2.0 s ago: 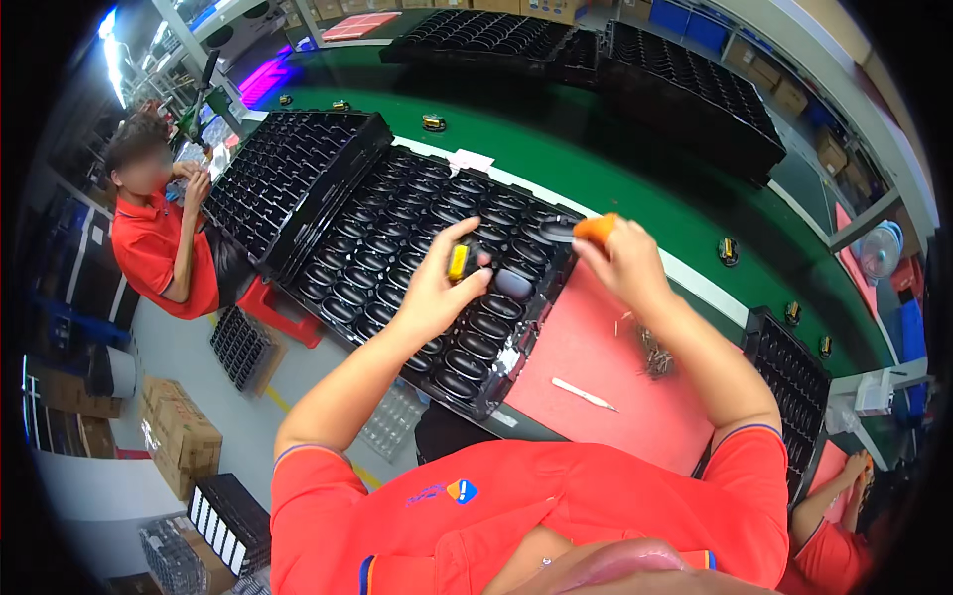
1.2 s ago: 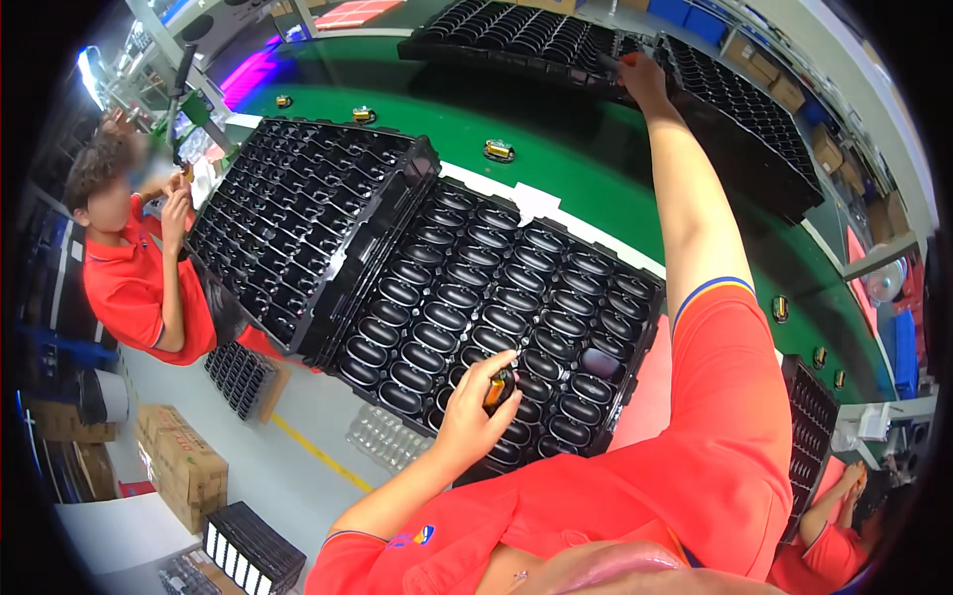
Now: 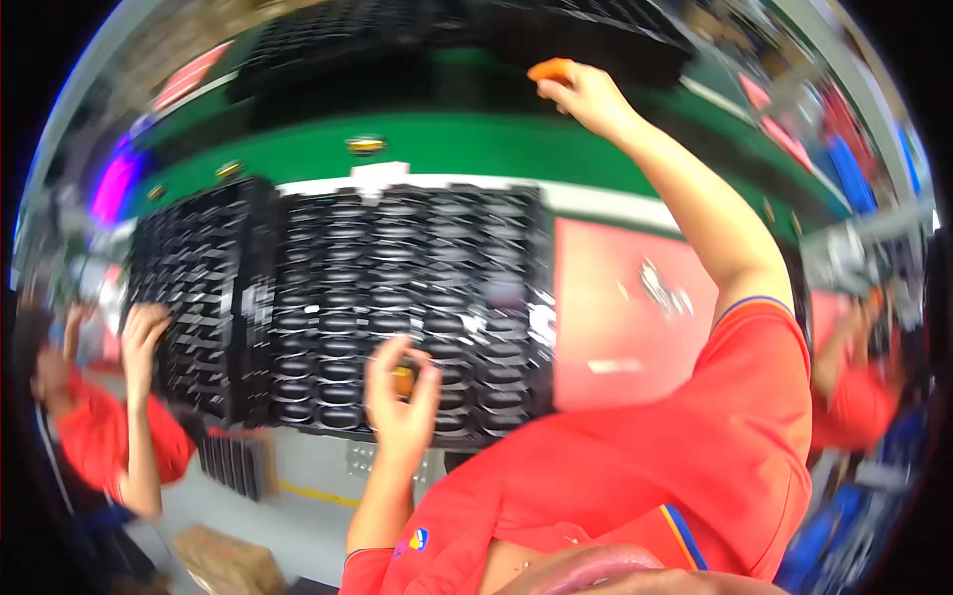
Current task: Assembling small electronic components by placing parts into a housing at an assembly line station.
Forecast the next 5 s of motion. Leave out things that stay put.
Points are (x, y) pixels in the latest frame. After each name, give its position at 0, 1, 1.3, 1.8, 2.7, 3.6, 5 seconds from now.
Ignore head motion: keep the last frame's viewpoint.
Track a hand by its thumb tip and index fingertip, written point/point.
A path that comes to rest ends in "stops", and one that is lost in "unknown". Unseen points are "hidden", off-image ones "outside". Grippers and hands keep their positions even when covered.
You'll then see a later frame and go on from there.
yellow battery module: (405, 379) (754, 272) (731, 274) (710, 246) (704, 248) stops
glossy black oval housing: hidden (768, 404) (779, 343) (732, 265) (719, 261) (715, 255) (716, 251)
left hand: (428, 369)/(404, 335) (760, 287)/(754, 263) (743, 289)/(733, 265) (728, 258)/(721, 232) (719, 241)/(712, 244) stops
right hand: (547, 85)/(540, 73) (774, 412)/(779, 408) (779, 365)/(787, 356) (740, 285)/(747, 274) (723, 254)/(717, 239) (713, 261)/(713, 249) (726, 257)/(719, 252)

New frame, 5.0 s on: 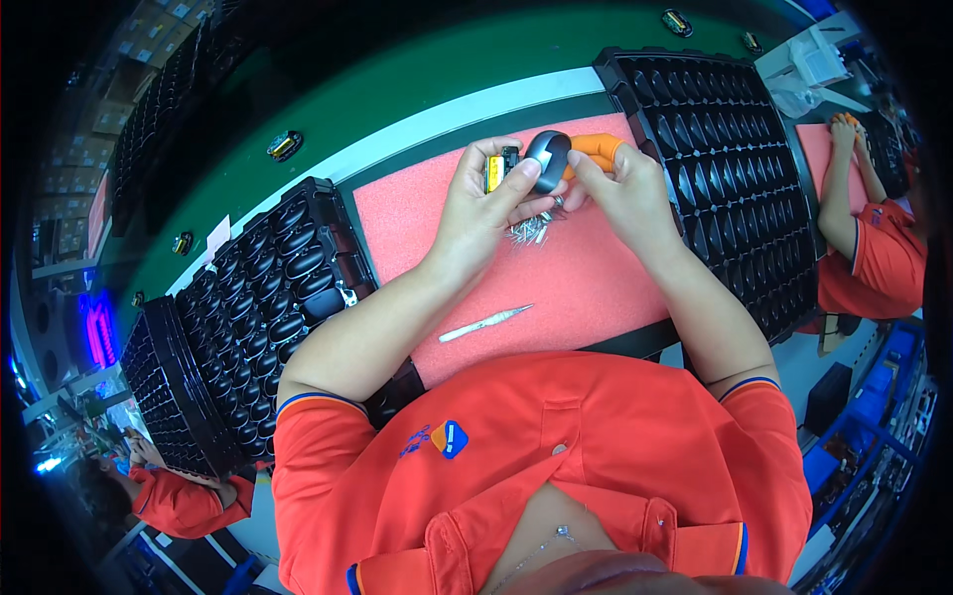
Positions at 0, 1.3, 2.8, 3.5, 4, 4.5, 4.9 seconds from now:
yellow battery module: (500, 170) (451, 146) (499, 167) stops
glossy black oval housing: (546, 161) (489, 124) (542, 190) stops
left hand: (528, 159)/(521, 147) (450, 117)/(469, 115) (523, 155)/(524, 154) (524, 159)/(521, 158) (523, 157)/(520, 157) (523, 158)/(524, 157) (525, 160)/(527, 161)
right hand: (573, 159)/(565, 154) (584, 183)/(585, 169) (567, 180)/(570, 159) (563, 178)/(563, 159) (561, 174)/(560, 158) unknown

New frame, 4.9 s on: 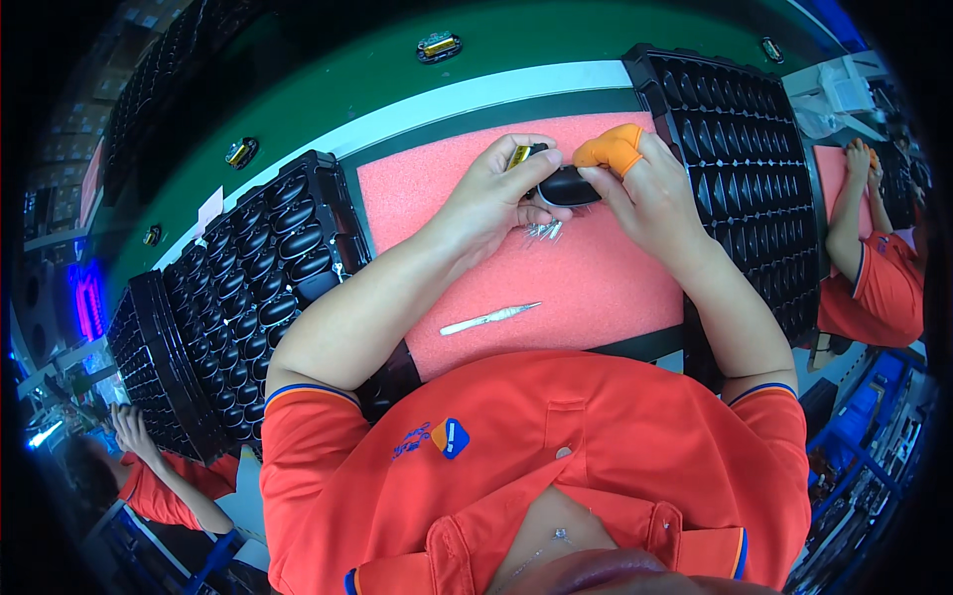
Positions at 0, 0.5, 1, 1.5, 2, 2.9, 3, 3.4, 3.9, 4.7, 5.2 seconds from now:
yellow battery module: (527, 156) (528, 159) (531, 161) (527, 141) (548, 135) (547, 135) (551, 135) (515, 42) (533, 27) (560, 5) (560, 5)
glossy black oval housing: (569, 186) (570, 190) (578, 198) (587, 126) (577, 118) (565, 124) (567, 127) (529, 44) (538, 33) (551, 17) (551, 17)
yellow battery module: (438, 48) (438, 48) (438, 48) (438, 48) (438, 48) (438, 48) (438, 48) (438, 48) (438, 48) (564, 107) (622, 147)
glossy black oval housing: hidden hidden hidden hidden hidden hidden hidden hidden (740, 340) (791, 318) (694, 208)
left hand: (555, 149)/(553, 150) (556, 151)/(554, 152) (565, 161)/(560, 142) (514, 124)/(531, 112) (536, 128)/(542, 111) (540, 132)/(541, 107) (546, 131)/(545, 107) (511, 39)/(475, 7) outside (644, 39)/(655, 19) (637, 113)/(636, 111)
right hand: (593, 172)/(594, 156) (588, 178)/(588, 160) (604, 157)/(592, 158) (615, 131)/(601, 108) (589, 145)/(600, 98) (580, 150)/(595, 120) (585, 152)/(596, 125) (776, 242)/(772, 218) (759, 354)/(762, 344) (791, 354)/(803, 346) (719, 256)/(735, 245)

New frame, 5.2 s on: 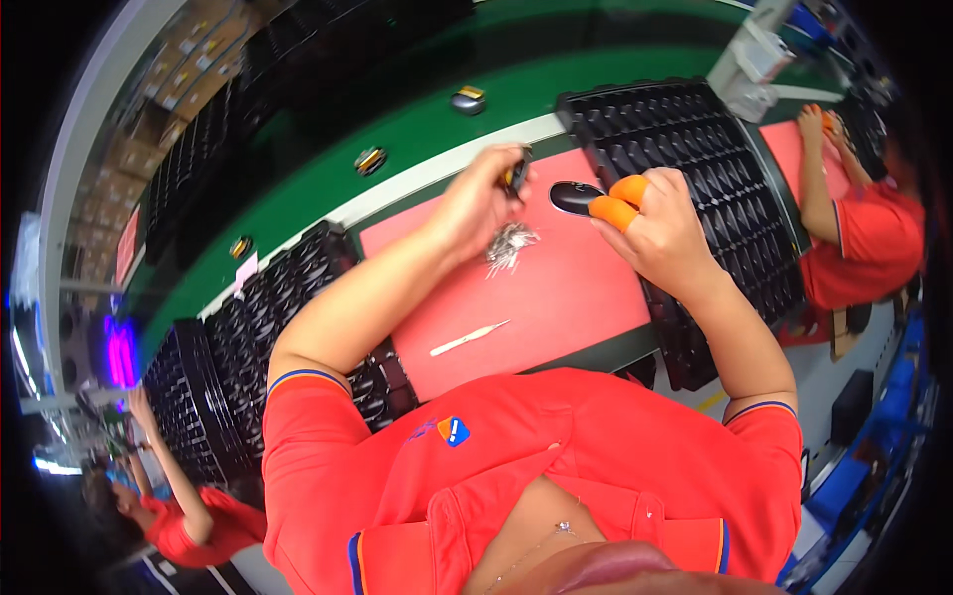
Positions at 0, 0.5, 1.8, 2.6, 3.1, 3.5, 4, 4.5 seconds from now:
yellow battery module: (515, 174) (469, 193) (483, 184) (486, 178) (392, 114) (399, 110) hidden hidden
glossy black oval housing: (576, 198) (495, 203) (478, 159) (507, 158) (406, 109) (410, 110) (420, 100) hidden
black plastic tray with mostly empty slots: (692, 193) (692, 193) (692, 193) (692, 193) (692, 193) (686, 202) (731, 231) (736, 221)
left hand: (515, 147)/(523, 147) (476, 202)/(460, 160) (451, 175)/(463, 162) (488, 161)/(489, 147) (397, 96)/(382, 89) (408, 97)/(397, 92) (415, 86)/(398, 80) (488, 87)/(483, 76)
right hand: (606, 225)/(607, 209) (513, 171)/(503, 165) (488, 175)/(498, 143) (522, 177)/(527, 153) (785, 243)/(806, 242) (757, 308)/(759, 301) (801, 355)/(806, 340) (802, 354)/(803, 345)

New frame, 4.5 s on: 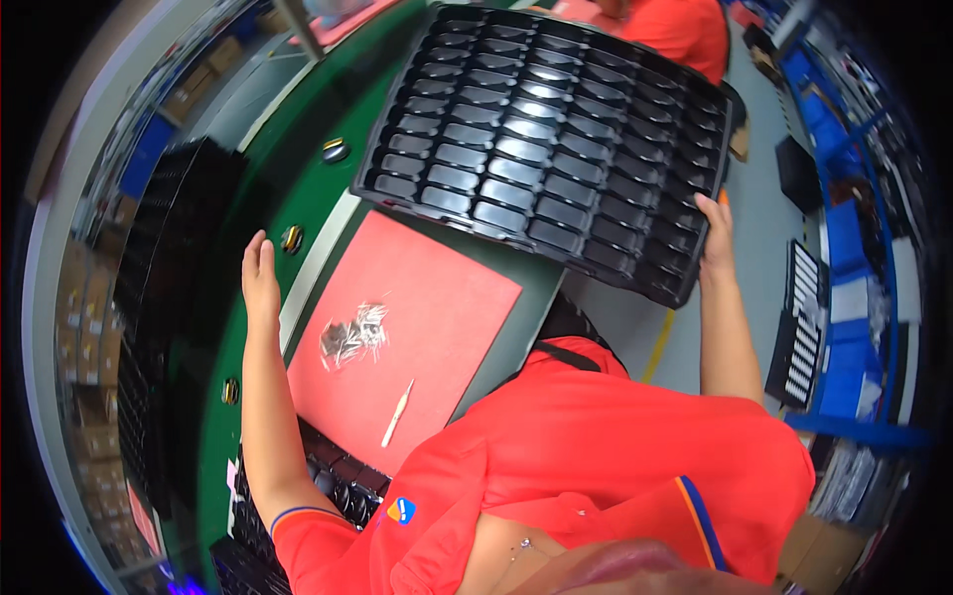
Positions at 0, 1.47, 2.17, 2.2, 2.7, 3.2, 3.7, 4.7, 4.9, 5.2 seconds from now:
black plastic tray with mostly empty slots: (551, 141) (345, 373) (157, 361) (147, 363) (114, 323) (128, 275) (127, 257) (115, 443) stops
left hand: (268, 242)/(263, 232) (201, 434)/(207, 427) (161, 475)/(174, 455) (157, 464)/(168, 444) (122, 278)/(129, 309) (144, 274)/(135, 271) (128, 285)/(119, 279) (210, 493)/(178, 475) outside (402, 468)/(394, 467)
right hand: (702, 196)/(699, 184) (349, 203)/(330, 214) (370, 278)/(361, 280) (370, 279)/(361, 281) (383, 294)/(368, 292) (387, 275)/(374, 272) (377, 277)/(366, 274) (426, 290)/(411, 280) (608, 251)/(595, 232) (749, 271)/(747, 258)

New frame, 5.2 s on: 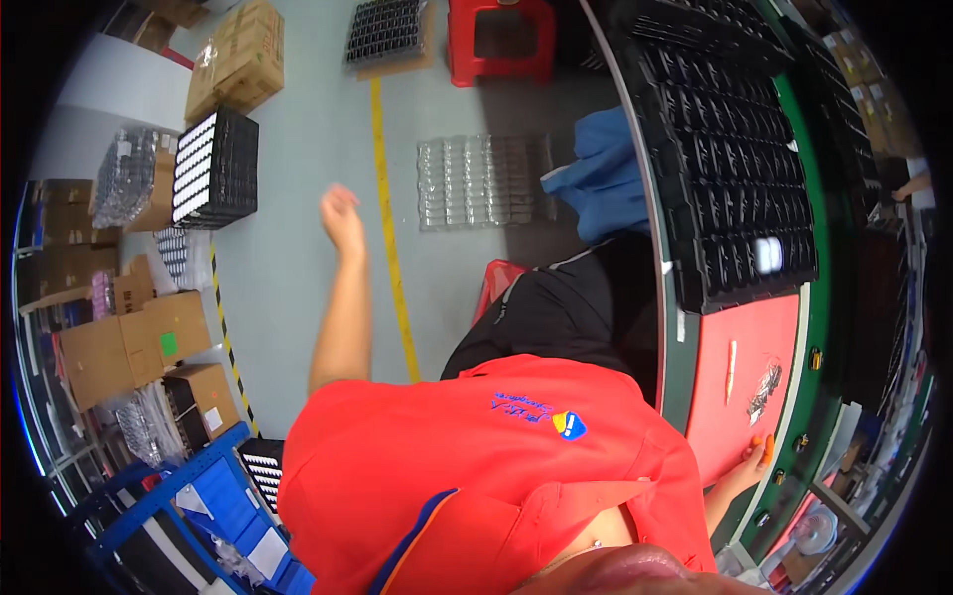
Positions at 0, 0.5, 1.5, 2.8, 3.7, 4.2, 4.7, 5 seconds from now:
black plastic tray filled with oval housings: (737, 186) (737, 186) (737, 186) (737, 186) (737, 186) (737, 186) (735, 150) (735, 148)
right hand: (764, 445)/(770, 435) (838, 402)/(846, 388) (825, 281)/(826, 266) (808, 310)/(817, 309) (782, 270)/(782, 287) (765, 261)/(779, 278) (794, 258)/(792, 254) (789, 257)/(797, 257)

